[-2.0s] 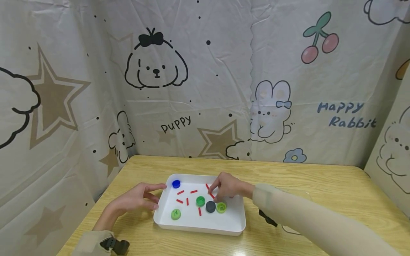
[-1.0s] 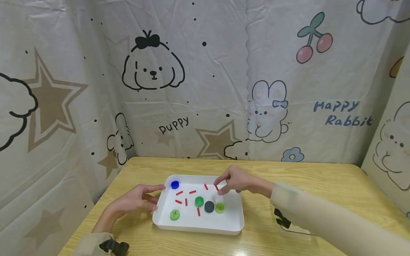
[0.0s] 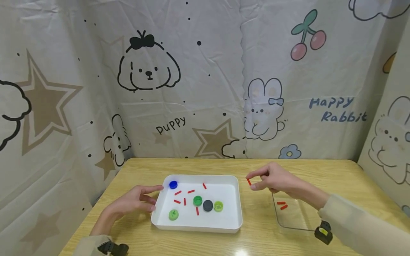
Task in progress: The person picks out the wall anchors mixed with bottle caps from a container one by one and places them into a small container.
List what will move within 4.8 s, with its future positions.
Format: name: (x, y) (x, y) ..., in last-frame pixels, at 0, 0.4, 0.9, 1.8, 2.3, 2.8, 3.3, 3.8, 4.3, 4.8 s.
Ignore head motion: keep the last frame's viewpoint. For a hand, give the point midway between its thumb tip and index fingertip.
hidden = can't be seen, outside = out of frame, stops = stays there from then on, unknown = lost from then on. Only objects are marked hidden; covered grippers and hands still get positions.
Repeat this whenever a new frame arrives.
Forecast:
red wall anchor: (249, 182) (266, 181) (283, 188) (284, 199) (280, 207) (280, 207) (280, 207) (280, 207) hidden hidden
right hand: (247, 182) (263, 182) (279, 186) (280, 197) (278, 199) (276, 190) (251, 185) (231, 183) (220, 184) (213, 187)

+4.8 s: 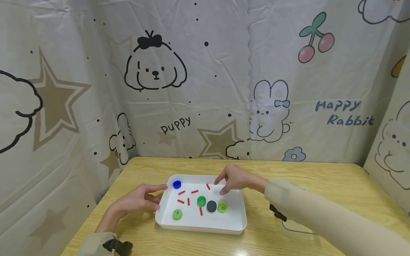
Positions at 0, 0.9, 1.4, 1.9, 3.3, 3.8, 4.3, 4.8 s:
right hand: (217, 188) (211, 190) (210, 192) (209, 188) (209, 192) stops

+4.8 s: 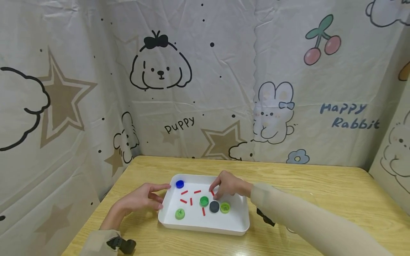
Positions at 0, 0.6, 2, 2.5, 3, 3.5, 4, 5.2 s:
red wall anchor: (213, 193) (215, 189) (257, 190) (279, 193) (298, 200) (303, 204) (305, 206) (308, 216)
right hand: (211, 193) (214, 189) (254, 188) (276, 193) (293, 198) (297, 202) (300, 204) (284, 200)

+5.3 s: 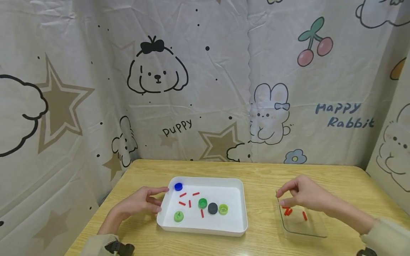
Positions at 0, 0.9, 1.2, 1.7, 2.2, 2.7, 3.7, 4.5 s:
right hand: (275, 199) (226, 210) (215, 213) (206, 214) (203, 213) stops

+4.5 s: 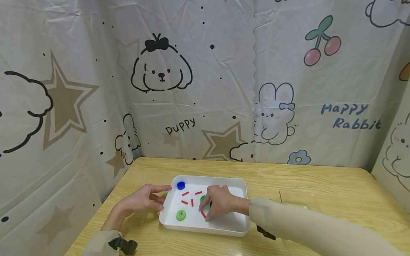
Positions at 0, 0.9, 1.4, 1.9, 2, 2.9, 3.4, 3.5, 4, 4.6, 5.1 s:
red wall anchor: (203, 215) (202, 209) (206, 201) (216, 196) (220, 196) (262, 199) (286, 201) (290, 203) (296, 211) (294, 213) (294, 214)
right hand: (202, 214) (201, 208) (205, 200) (215, 195) (219, 195) (258, 197) (281, 197) (285, 199) (292, 207) (289, 209) (288, 210)

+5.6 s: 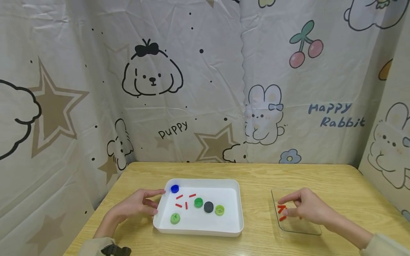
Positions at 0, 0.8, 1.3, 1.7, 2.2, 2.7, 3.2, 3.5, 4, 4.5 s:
right hand: (278, 206) (250, 198) (224, 197) (209, 193) (202, 188) (199, 189) (195, 192) (196, 193) (195, 193) (192, 192)

